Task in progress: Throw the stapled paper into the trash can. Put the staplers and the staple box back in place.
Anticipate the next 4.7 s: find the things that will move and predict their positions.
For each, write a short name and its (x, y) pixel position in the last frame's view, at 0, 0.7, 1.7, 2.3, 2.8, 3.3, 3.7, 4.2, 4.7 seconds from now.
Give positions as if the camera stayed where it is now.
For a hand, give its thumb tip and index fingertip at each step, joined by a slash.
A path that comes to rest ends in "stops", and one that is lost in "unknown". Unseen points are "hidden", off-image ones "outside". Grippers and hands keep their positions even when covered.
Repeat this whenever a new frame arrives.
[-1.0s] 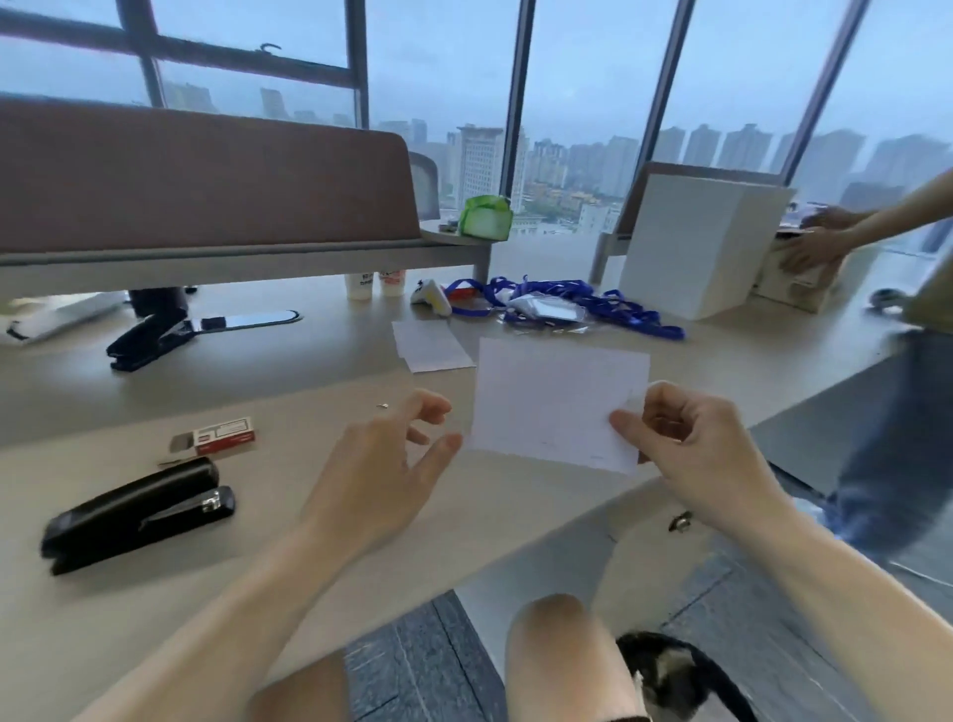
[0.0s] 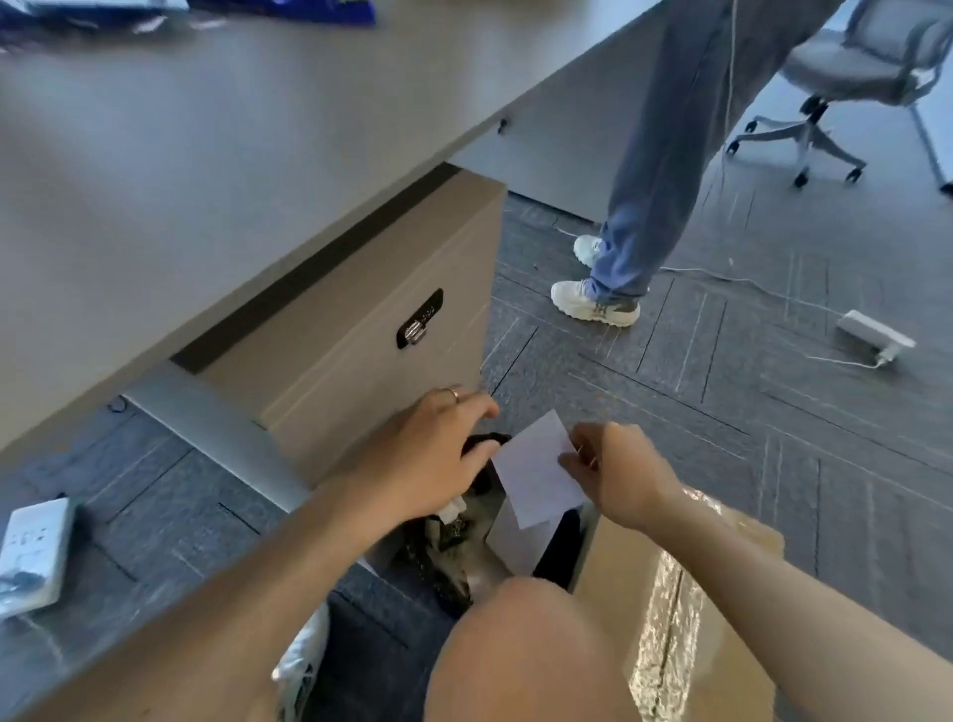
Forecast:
stapled white paper: (539, 469) (531, 520) hidden hidden hidden hidden hidden hidden hidden
left hand: (497, 438)/(497, 413) (478, 461)/(478, 431) unknown
right hand: (569, 455)/(586, 470) (559, 490)/(571, 486) unknown

